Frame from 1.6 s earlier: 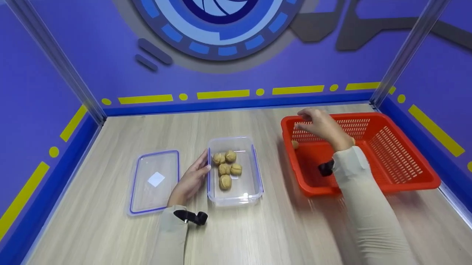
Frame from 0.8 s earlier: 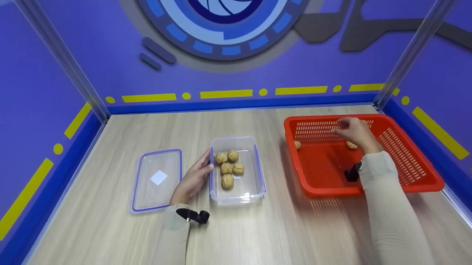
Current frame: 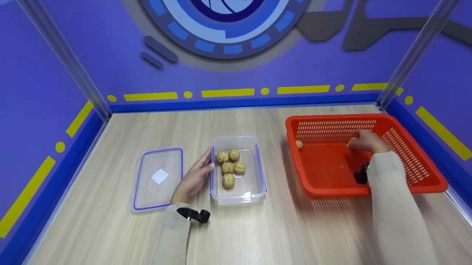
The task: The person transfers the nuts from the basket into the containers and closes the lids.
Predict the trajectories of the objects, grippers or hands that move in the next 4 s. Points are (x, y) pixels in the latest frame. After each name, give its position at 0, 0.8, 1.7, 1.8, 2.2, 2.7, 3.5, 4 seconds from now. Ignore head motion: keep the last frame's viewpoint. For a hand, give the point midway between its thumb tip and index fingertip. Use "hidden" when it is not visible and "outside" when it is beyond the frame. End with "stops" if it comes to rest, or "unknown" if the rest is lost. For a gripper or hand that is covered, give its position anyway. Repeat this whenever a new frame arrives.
large walnut: (351, 144) (344, 152) (327, 144) (325, 141) (315, 138) (298, 136) (261, 142) (243, 154)
right hand: (350, 141) (345, 155) (328, 148) (326, 147) (316, 143) (300, 141) (263, 147) (246, 160)

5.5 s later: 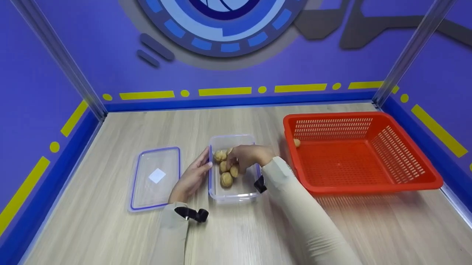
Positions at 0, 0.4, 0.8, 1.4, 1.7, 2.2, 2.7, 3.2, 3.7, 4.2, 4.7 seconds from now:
right hand: (239, 174) (239, 176) (240, 177) (237, 172) (236, 162) (245, 145) (266, 134) (288, 131) (297, 133) (298, 143) (299, 148)

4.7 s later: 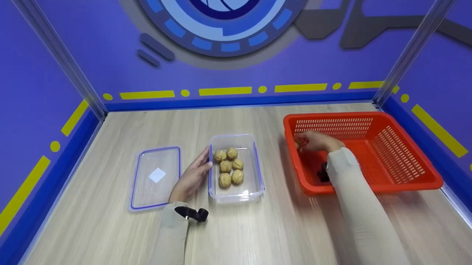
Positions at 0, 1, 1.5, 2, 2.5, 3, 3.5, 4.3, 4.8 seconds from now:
small walnut: (298, 144) (299, 151) (299, 150) (301, 149) (301, 142) (298, 134) (288, 130) (259, 136) (247, 141)
right hand: (299, 148) (300, 155) (300, 154) (301, 153) (302, 147) (300, 139) (290, 135) (260, 141) (249, 146)

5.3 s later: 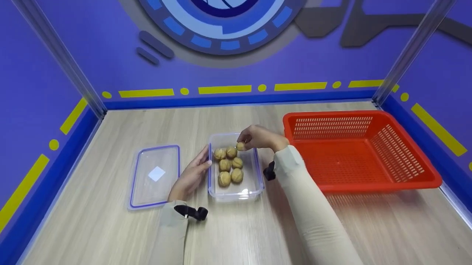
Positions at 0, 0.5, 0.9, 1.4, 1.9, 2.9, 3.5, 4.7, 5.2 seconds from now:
right hand: (244, 149) (243, 152) (241, 155) (242, 156) (242, 156) (238, 151) (234, 132) (190, 159) (185, 172)

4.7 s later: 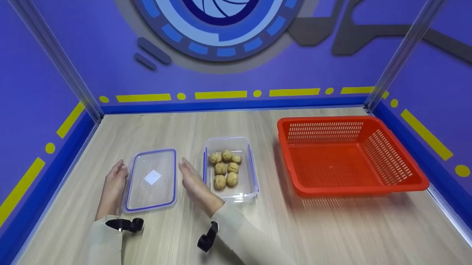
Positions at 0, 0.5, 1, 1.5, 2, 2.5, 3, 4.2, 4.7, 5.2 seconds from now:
clear plastic lid with blue rim: (151, 180) (152, 181) (151, 181) (153, 179) (162, 169) (182, 165) (206, 163) (228, 154) (227, 141) (224, 143)
left hand: (125, 166) (128, 171) (133, 174) (136, 171) (146, 164) (163, 161) (184, 157) (206, 153) (202, 145) (203, 150)
right hand: (186, 162) (181, 175) (180, 177) (184, 173) (192, 161) (210, 153) (233, 152) (255, 153) (257, 146) (255, 148)

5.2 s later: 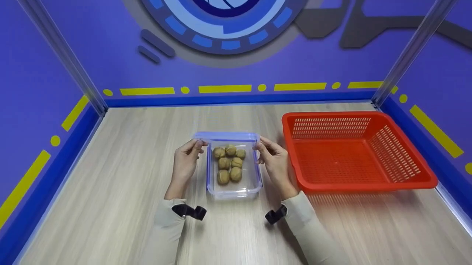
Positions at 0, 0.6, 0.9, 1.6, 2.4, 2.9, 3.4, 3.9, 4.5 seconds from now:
clear plastic lid with blue rim: (228, 138) (232, 147) (233, 150) (231, 153) (233, 158) stops
left hand: (207, 144) (208, 146) (208, 148) (207, 147) (210, 152) (211, 154) (211, 155) (214, 154) (211, 158)
right hand: (259, 143) (261, 146) (262, 144) (259, 146) (258, 150) stops

